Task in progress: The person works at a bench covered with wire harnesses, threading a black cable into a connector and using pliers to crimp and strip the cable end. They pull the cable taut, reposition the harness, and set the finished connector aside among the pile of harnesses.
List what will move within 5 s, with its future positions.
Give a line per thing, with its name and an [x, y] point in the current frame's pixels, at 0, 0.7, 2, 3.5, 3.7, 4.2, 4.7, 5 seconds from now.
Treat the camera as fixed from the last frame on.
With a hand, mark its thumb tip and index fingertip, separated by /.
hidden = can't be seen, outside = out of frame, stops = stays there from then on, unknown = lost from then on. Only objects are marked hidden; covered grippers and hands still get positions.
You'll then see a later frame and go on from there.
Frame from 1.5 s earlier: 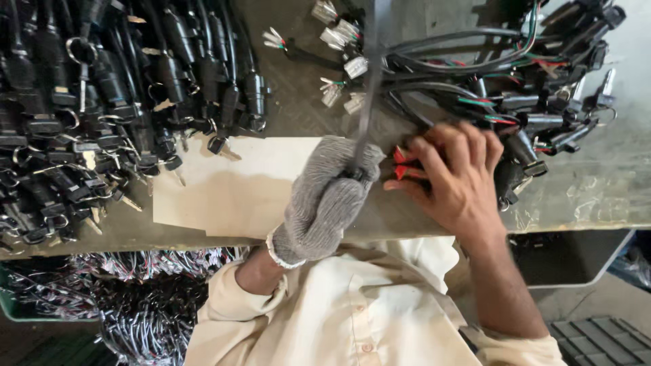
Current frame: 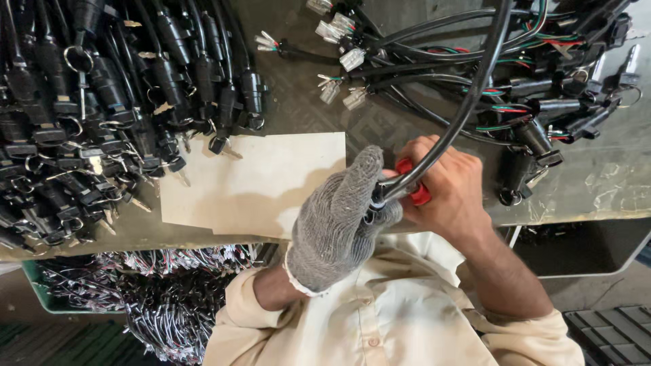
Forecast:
red and yellow pliers: [412, 183] [412, 186] [412, 161] stops
black ignition switch cable harness: [432, 155] [428, 142] hidden hidden hidden hidden hidden hidden
black ignition switch cable harness: [470, 14] [470, 14] [489, 10] [377, 201] [327, 196] [478, 280] [344, 163] [357, 189]
left hand: [389, 212]/[370, 154] [377, 199]/[375, 141] [316, 144]/[266, 93] [331, 208]/[358, 177] [325, 213]/[348, 229] [442, 277]/[441, 259] [378, 194]/[374, 167] [382, 199]/[380, 168]
right hand: [388, 182]/[405, 164] [389, 189]/[404, 170] [516, 61]/[529, 45] [358, 221]/[353, 198] [389, 216]/[405, 202] outside/[623, 300] [388, 201]/[395, 168] [395, 186]/[426, 152]

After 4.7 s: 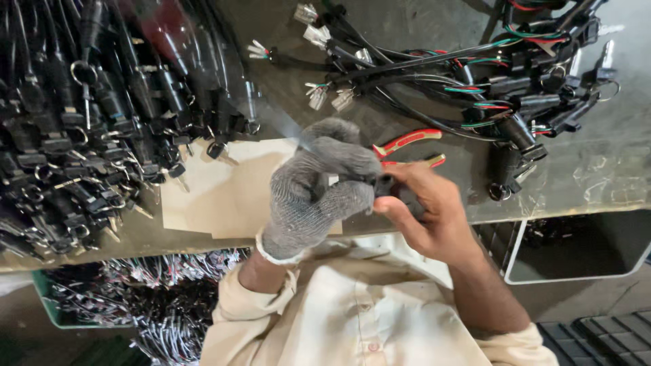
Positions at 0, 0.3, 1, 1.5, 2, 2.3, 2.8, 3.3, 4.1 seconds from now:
red and yellow pliers: [392, 151] [392, 151] [392, 151] [392, 151] [392, 151] [392, 151] [412, 134] [405, 170] [402, 184]
black ignition switch cable harness: [331, 161] [346, 185] [339, 187] [345, 176] [352, 173] [381, 129] [374, 122] [417, 164] [417, 148]
left hand: [369, 192]/[364, 166] [374, 198]/[371, 168] [383, 203]/[372, 179] [391, 211]/[401, 171] [392, 224]/[393, 207] [390, 186]/[396, 152] [361, 184]/[365, 161] [375, 208]/[389, 162] [386, 215]/[371, 156]
right hand: [383, 202]/[388, 169] [389, 187]/[416, 152] [388, 201]/[387, 169] [393, 197]/[373, 181] [392, 229]/[355, 192] [393, 212]/[411, 155] [395, 173]/[428, 131] [391, 179]/[405, 152] [390, 193]/[398, 171]

